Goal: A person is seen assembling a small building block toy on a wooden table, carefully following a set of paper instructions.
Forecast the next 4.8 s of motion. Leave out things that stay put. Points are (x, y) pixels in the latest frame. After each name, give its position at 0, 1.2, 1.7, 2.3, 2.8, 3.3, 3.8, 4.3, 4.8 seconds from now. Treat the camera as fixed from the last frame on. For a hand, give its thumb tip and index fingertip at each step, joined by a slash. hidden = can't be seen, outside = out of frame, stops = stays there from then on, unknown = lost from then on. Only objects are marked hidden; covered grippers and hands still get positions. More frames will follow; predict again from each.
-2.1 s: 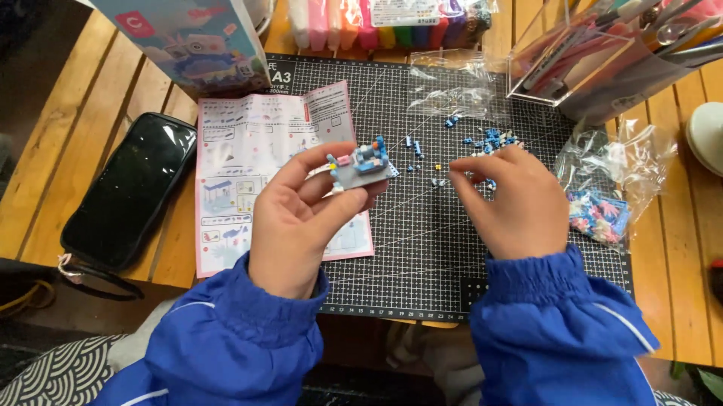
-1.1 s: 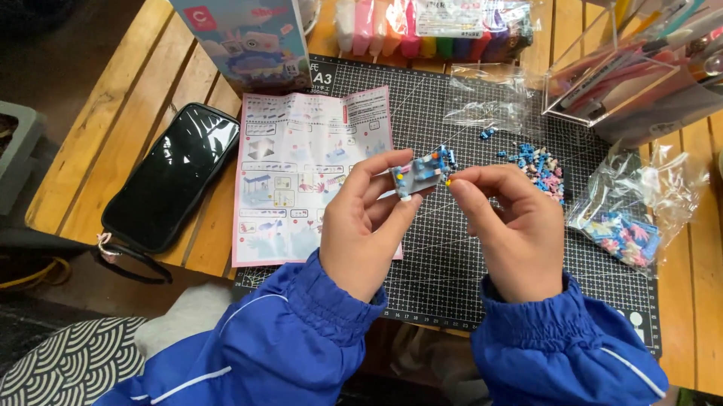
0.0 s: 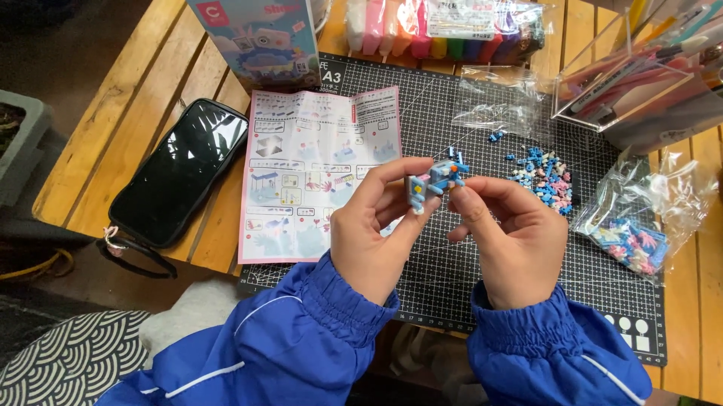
small grey and blue block model: (435, 183) (442, 192) (449, 200) (448, 197) (445, 190) (446, 190) (435, 180) (457, 198) (462, 201)
tiny yellow block piece: hidden (469, 201) (474, 212) (475, 202) (476, 194) (475, 198) (460, 192) (478, 211) (479, 217)
small white square tile: hidden hidden hidden hidden hidden hidden (517, 233) (506, 206) (490, 202)
left hand: (435, 204)/(428, 165) (443, 211)/(438, 187) (454, 222)/(446, 192) (453, 218)/(446, 192) (458, 211)/(445, 172) (456, 212)/(442, 176) (442, 206)/(430, 167) (456, 222)/(452, 180) (461, 225)/(459, 183)
right hand: (457, 191)/(460, 186) (459, 221)/(483, 193) (470, 217)/(486, 202) (472, 215)/(487, 198) (483, 210)/(461, 203) (479, 206)/(467, 203) (517, 237)/(517, 224) (506, 214)/(520, 202) (501, 210)/(505, 196)

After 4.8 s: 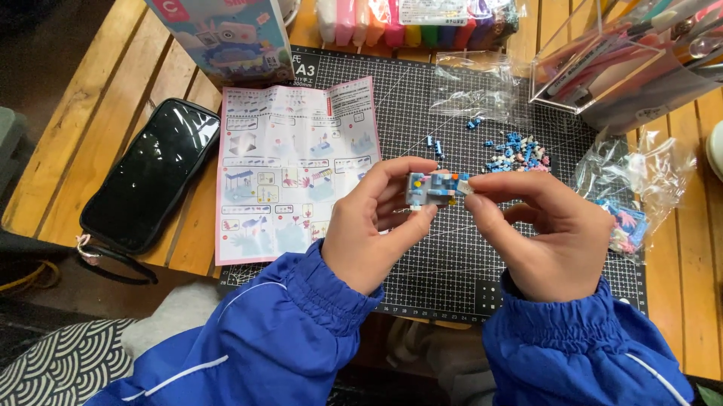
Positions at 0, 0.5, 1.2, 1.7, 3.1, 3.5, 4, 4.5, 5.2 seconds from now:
small grey and blue block model: (436, 188) (436, 188) (432, 185) (433, 183) (430, 180) (421, 186) (419, 194) (420, 203) (444, 199)
tiny yellow block piece: (452, 203) (449, 197) hidden hidden hidden (432, 203) (417, 210) (413, 217) (461, 204)
small white square tile: (464, 187) (463, 182) (456, 178) (463, 178) (453, 174) (447, 189) (432, 189) (434, 200) hidden
left hand: (436, 212)/(432, 170) (433, 209)/(431, 170) (436, 221)/(430, 168) (400, 188)/(426, 169) (407, 177)/(429, 154) (391, 173)/(437, 176) (389, 176)/(434, 188) (395, 178)/(437, 200) (418, 202)/(434, 180)
right hand: (475, 195)/(479, 181) (471, 189)/(474, 174) (462, 187)/(468, 176) (465, 186)/(469, 173) (461, 180)/(461, 176) (442, 210)/(451, 170) (425, 216)/(449, 174) (448, 212)/(447, 185) (477, 189)/(451, 192)

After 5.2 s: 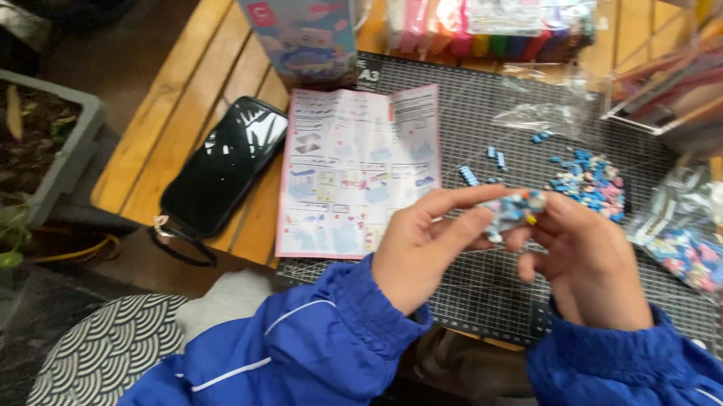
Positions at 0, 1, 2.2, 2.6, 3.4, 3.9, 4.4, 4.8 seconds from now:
small grey and blue block model: (513, 213) (498, 222) (515, 227) (515, 227) (526, 235) (522, 234) (492, 224) (470, 228)
pink-edged paper instruction sheet: (360, 173) (374, 167) (413, 129) (412, 128) (419, 133) (383, 132) (345, 160) (356, 157)
tiny yellow block piece: (531, 220) (518, 232) (536, 234) (535, 234) (548, 241) (542, 241) (510, 237) (486, 241)
left hand: (489, 214)/(505, 193) (296, 180)/(298, 148) (303, 168)/(298, 125) (301, 167)/(295, 125) (307, 179)/(304, 130) (284, 173)/(270, 125) (279, 182)/(258, 137) (313, 192)/(286, 133)
right hand: (548, 205)/(516, 207) (526, 220)/(513, 210) (544, 215)/(524, 209) (543, 215)/(524, 207) (554, 220)/(530, 213) (553, 224)/(528, 217) (521, 219)/(502, 210) (499, 227)/(482, 215)

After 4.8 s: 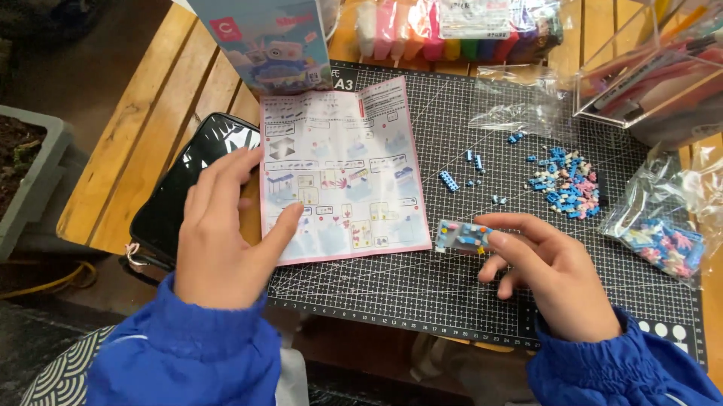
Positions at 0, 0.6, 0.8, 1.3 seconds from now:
small grey and blue block model: (463, 238) (435, 239) (425, 234) (412, 231)
tiny yellow block piece: (480, 250) (456, 255) (446, 251) (431, 245)
left hand: (301, 215)/(268, 157) (440, 264)/(435, 226) (430, 257)/(428, 232) (419, 249)/(418, 231)
right hand: (492, 235)/(473, 223) (483, 224)/(453, 226) (528, 189)/(523, 185) (489, 184)/(492, 184)

